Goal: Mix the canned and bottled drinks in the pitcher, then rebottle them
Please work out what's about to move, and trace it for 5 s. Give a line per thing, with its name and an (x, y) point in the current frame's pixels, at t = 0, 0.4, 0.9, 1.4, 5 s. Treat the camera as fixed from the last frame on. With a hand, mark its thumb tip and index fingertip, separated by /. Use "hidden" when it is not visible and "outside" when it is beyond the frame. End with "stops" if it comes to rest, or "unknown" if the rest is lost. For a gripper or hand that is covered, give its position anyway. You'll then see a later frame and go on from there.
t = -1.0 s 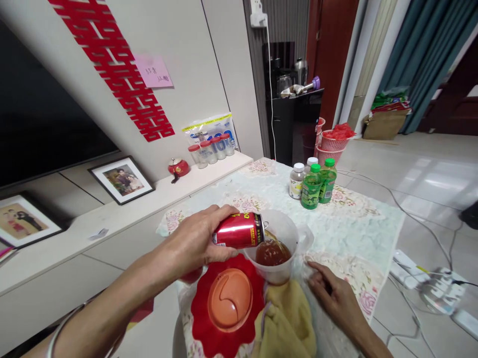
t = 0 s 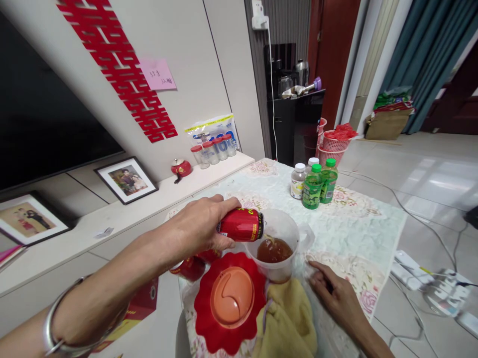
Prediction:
red drink can with black rim: (239, 225) (241, 224) (246, 224) (251, 224) (223, 239)
green tea bottle: (312, 189) (312, 189) (312, 189) (312, 189) (207, 211)
green bottle cap: (317, 168) (317, 168) (317, 168) (317, 168) (218, 140)
left hand: (228, 241)/(238, 219) (227, 239)/(238, 217) (233, 239)/(242, 215) (235, 238)/(245, 214) (227, 307)/(177, 282)
right hand: (313, 277)/(309, 265) (313, 277)/(309, 266) (313, 277)/(309, 265) (313, 278)/(309, 266) (171, 158)/(224, 168)

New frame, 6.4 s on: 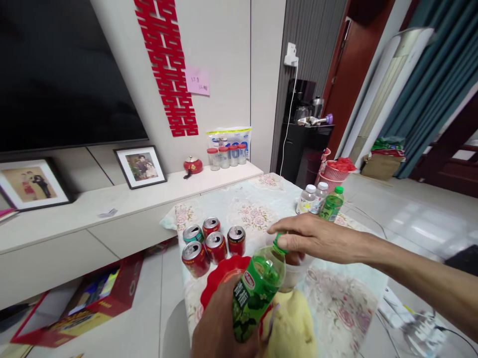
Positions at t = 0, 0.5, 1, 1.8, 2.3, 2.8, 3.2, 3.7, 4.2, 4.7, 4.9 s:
green tea bottle: (258, 288) (257, 291) (255, 280) (249, 273) (242, 258) (242, 255) (244, 252) (245, 251) (246, 250) stops
green bottle cap: (281, 242) (283, 240) (288, 236) (309, 217) (342, 234) (346, 242) (344, 243) stops
left hand: (259, 309)/(248, 275) (262, 317)/(259, 287) (263, 305)/(257, 279) (237, 305)/(243, 286) (223, 282)/(226, 268) (221, 280)/(224, 259) (220, 277)/(225, 256) (221, 275)/(227, 252) (221, 275)/(229, 240) (220, 272)/(228, 242) (220, 271)/(227, 245)
right hand: (274, 245)/(277, 251) (282, 251)/(270, 244) (286, 243)/(277, 237) (306, 226)/(300, 217) (340, 238)/(334, 228) (345, 246)/(338, 235) (343, 247)/(335, 237) (343, 249)/(335, 239) stops

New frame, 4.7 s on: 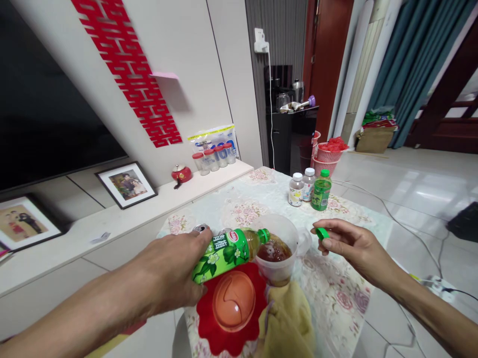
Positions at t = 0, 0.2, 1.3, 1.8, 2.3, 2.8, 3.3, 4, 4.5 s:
green tea bottle: (226, 253) (226, 252) (231, 238) (231, 232) (240, 230) (236, 248) (235, 272) (235, 287) (231, 289)
green bottle cap: (322, 234) (323, 234) (323, 235) (324, 235) (320, 234) (296, 227) (271, 237) (256, 247) (241, 246)
left hand: (193, 286)/(207, 251) (193, 285)/(205, 254) (208, 243)/(227, 227) (222, 238)/(242, 218) (219, 238)/(248, 216) (207, 274)/(225, 232) (205, 298)/(222, 251) (211, 316)/(221, 269) (215, 320)/(216, 274)
right hand: (320, 240)/(315, 228) (320, 240)/(315, 229) (320, 241)/(315, 230) (321, 240)/(316, 230) (317, 239)/(312, 229) (292, 235)/(288, 223) (268, 242)/(264, 240) (254, 250)/(257, 255) (231, 244)/(248, 255)

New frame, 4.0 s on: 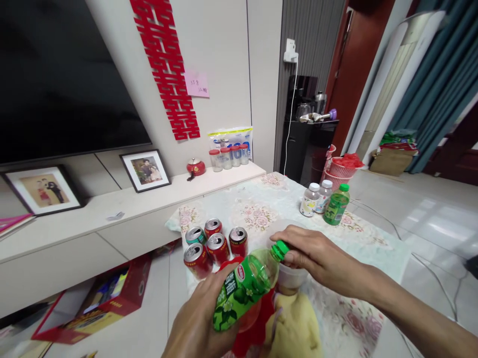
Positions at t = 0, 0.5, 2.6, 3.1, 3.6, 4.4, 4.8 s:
green tea bottle: (246, 286) (243, 287) (229, 218) stops
green tea bottle: (336, 206) (336, 206) (332, 205) (336, 203) (262, 241) (263, 303) (263, 297)
green bottle cap: (281, 249) (268, 244) (228, 203) stops
green bottle cap: (344, 187) (344, 187) hidden (345, 183) (281, 198) (275, 231) (273, 243)
right hand: (279, 250)/(279, 256) (260, 240)/(271, 255) (314, 182)/(317, 176) (336, 186)/(337, 186) (266, 208)/(277, 202) (265, 246)/(286, 260) (260, 244)/(279, 258)

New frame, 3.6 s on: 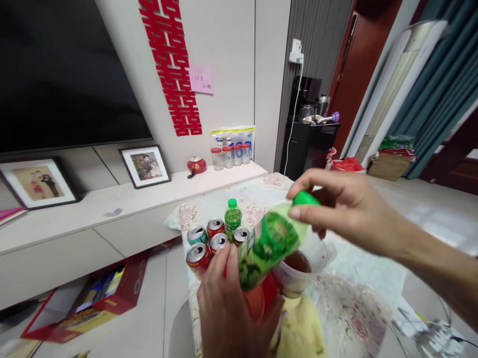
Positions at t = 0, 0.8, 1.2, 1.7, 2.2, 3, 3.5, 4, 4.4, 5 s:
green tea bottle: (270, 244) (272, 307) (268, 301) (264, 296) (264, 301) (262, 299) (262, 299) (262, 293) (256, 288) (249, 270)
green bottle cap: hidden (295, 243) (293, 252) (298, 257) (305, 259) (303, 257) (305, 255) (314, 253) (353, 225) (385, 243)
right hand: (287, 211)/(296, 205) (281, 250)/(300, 265) (274, 247)/(291, 261) (282, 254)/(278, 255) (297, 265)/(283, 261) (290, 262)/(283, 259) (294, 267)/(281, 259) (299, 263)/(283, 249) (313, 233)/(306, 222) (343, 247)/(333, 234)

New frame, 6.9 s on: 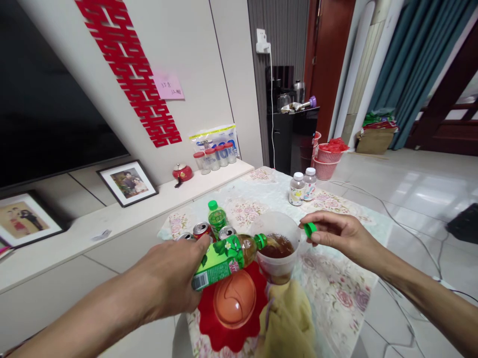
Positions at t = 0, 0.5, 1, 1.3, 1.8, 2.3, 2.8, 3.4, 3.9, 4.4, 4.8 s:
green tea bottle: (223, 261) (224, 258) (224, 251) (226, 244) (237, 235) (233, 229) (234, 241) (235, 269) (239, 280) (246, 294) (242, 291)
green bottle cap: (310, 230) (308, 231) (309, 232) (311, 233) (315, 232) (312, 235) (288, 224) (262, 235) (261, 240) (271, 259) (260, 249)
left hand: (192, 291)/(205, 261) (191, 288)/(207, 246) (189, 280)/(210, 241) (192, 264)/(213, 234) (211, 261)/(233, 224) (236, 238)/(247, 224) (213, 266)/(223, 231) (215, 299)/(223, 254) (229, 304)/(230, 267) (224, 323)/(229, 274) (229, 321)/(228, 276)
right hand: (308, 235)/(300, 225) (306, 236)/(300, 227) (306, 238)/(299, 228) (308, 238)/(301, 228) (312, 239)/(305, 228) (309, 240)/(301, 231) (285, 232)/(279, 221) (259, 242)/(254, 236) (262, 246)/(252, 241) (254, 246)/(272, 258) (260, 257)/(250, 250)

